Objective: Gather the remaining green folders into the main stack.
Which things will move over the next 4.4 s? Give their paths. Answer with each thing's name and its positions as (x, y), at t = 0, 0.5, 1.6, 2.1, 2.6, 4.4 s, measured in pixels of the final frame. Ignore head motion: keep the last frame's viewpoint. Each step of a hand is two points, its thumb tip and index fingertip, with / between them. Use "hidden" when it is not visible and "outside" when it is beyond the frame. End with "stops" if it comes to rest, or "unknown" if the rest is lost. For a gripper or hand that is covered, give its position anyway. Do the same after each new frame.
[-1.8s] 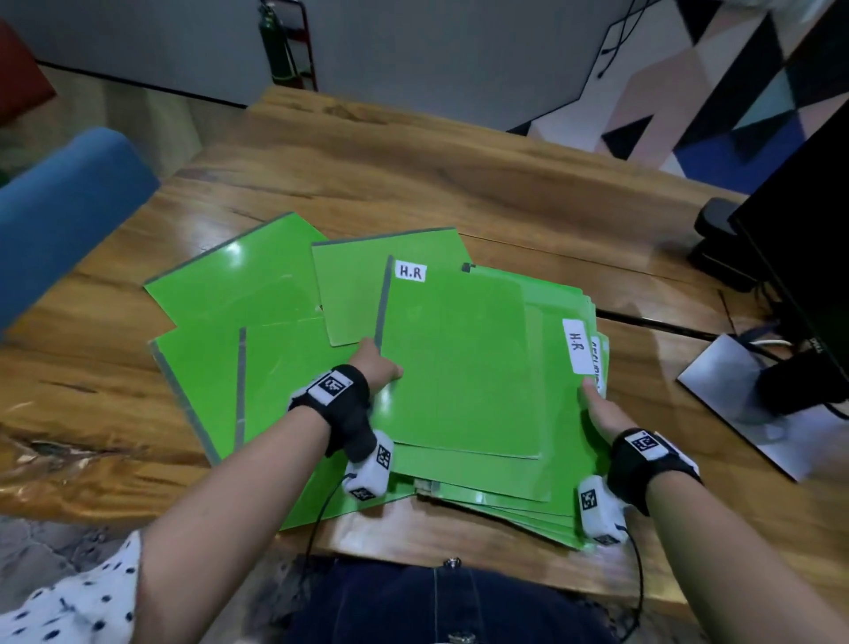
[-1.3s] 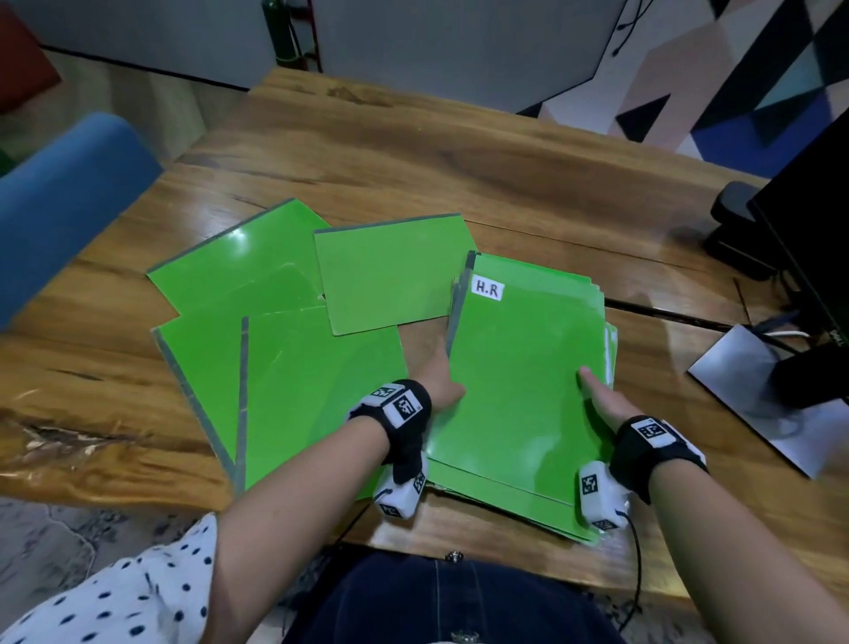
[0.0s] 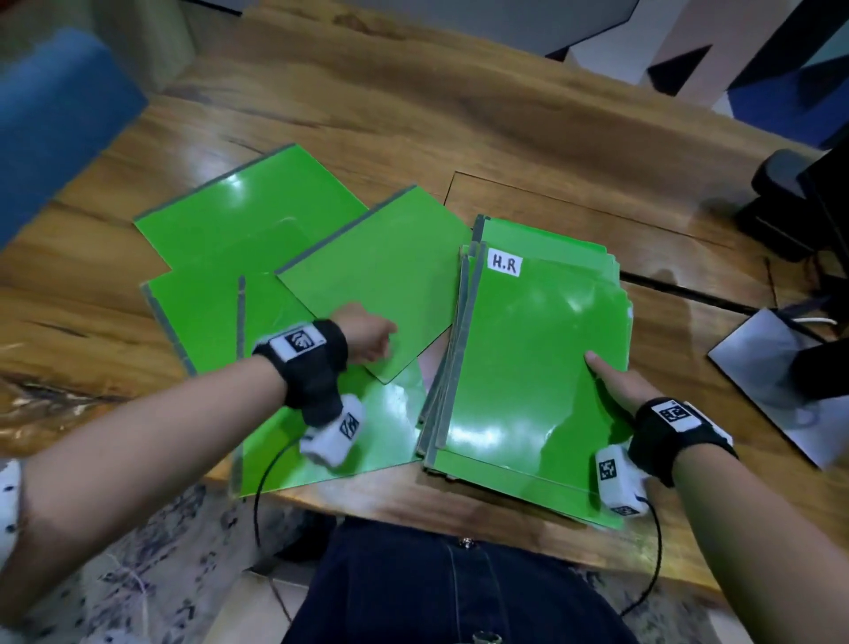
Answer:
thick stack of green folders: (531, 369) (534, 370) (533, 374) (534, 375) (549, 409) (485, 354)
light green folder: (385, 279) (391, 284) (339, 352) (356, 307) (526, 280) (475, 373)
green folder with grey spine: (338, 405) (338, 405) (344, 449) (354, 423) (480, 417) hidden
green folder with grey spine: (206, 308) (206, 308) (206, 308) (206, 308) (206, 308) (266, 317)
left hand: (394, 325)/(388, 344) (357, 267)/(322, 244) (269, 369)/(247, 378) (291, 292)/(267, 261) (430, 265)/(408, 234) (259, 378)/(230, 389)
right hand: (583, 351)/(606, 382) (579, 350)/(607, 383) (582, 355)/(610, 380) (583, 357)/(612, 377) (587, 359)/(601, 383) (521, 335)/(558, 360)

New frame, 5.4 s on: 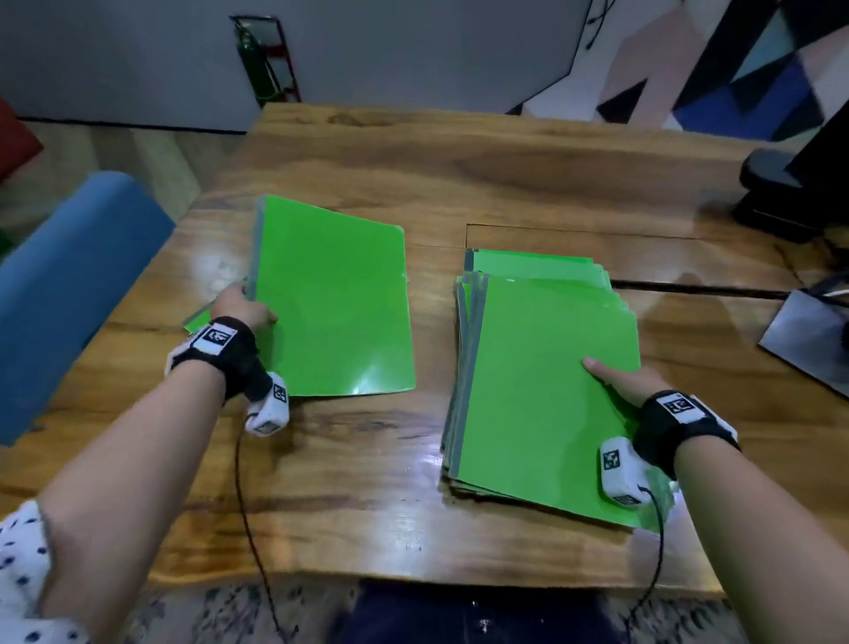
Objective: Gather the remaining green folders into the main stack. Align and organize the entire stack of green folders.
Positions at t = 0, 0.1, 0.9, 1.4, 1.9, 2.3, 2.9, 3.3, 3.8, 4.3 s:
thick stack of green folders: (550, 385) (549, 386) (547, 387) (543, 385) (568, 431) (561, 389) (564, 386) (571, 310) (604, 243) (631, 230)
green folder with grey spine: (332, 300) (335, 304) (358, 355) (461, 257) (705, 260) (579, 400) hidden hidden hidden hidden
green folder with grey spine: (199, 321) (288, 393) (357, 456) (434, 455) (561, 452) (636, 463) hidden hidden hidden hidden
left hand: (275, 320)/(254, 304) (282, 313)/(260, 295) (300, 368)/(280, 349) (352, 230)/(372, 206) (478, 271)/(462, 246) (449, 391)/(427, 361) (539, 355)/(468, 368) (538, 309)/(445, 318) (573, 258)/(493, 240) (536, 139)/(515, 152)
right hand: (575, 362)/(616, 383) (575, 362)/(615, 384) (582, 365)/(618, 385) (588, 365)/(615, 383) (637, 342)/(613, 370) (638, 329)/(624, 363) (598, 349)/(623, 382) (624, 289)/(662, 287) (671, 272)/(673, 254) (777, 124)/(749, 147)

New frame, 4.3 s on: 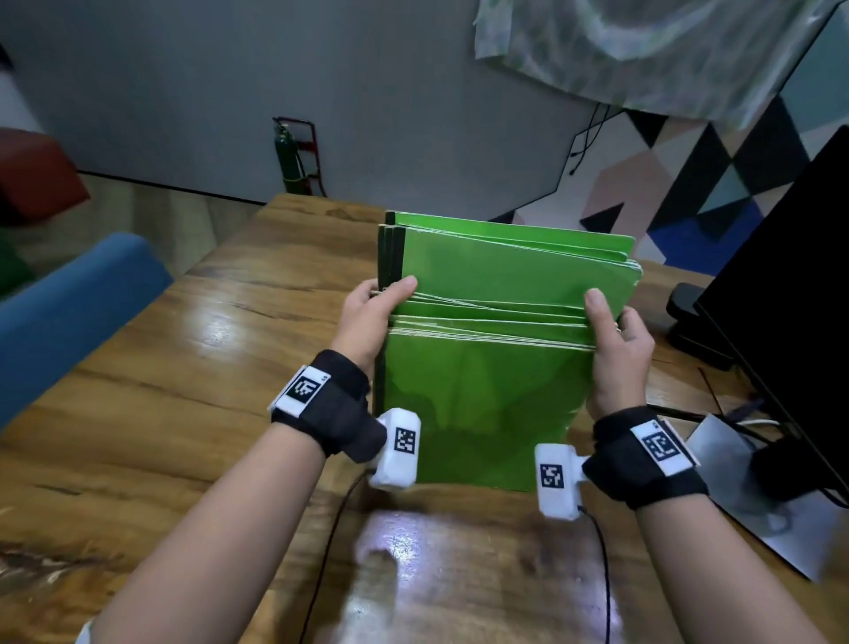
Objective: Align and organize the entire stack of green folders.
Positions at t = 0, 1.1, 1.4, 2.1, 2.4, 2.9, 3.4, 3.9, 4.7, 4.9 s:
thick stack of green folders: (494, 356) (491, 357) (490, 360) (491, 359) (489, 360) (491, 360) (489, 359) (487, 367) (493, 387) (499, 421)
left hand: (420, 279)/(413, 282) (404, 305)/(411, 272) (407, 286)/(414, 284) (362, 268)/(414, 277) (407, 298)/(401, 284) (371, 270)/(418, 280) (400, 292)/(404, 277) (421, 435)/(392, 360) (438, 419)/(413, 398) (460, 437)/(429, 429)
right hand: (592, 294)/(587, 304) (594, 278)/(620, 269) (595, 324)/(569, 314) (625, 304)/(570, 305) (587, 329)/(571, 310) (587, 339)/(571, 313) (587, 313)/(574, 318) (519, 435)/(538, 396) (544, 437)/(552, 420) (552, 453)/(558, 448)

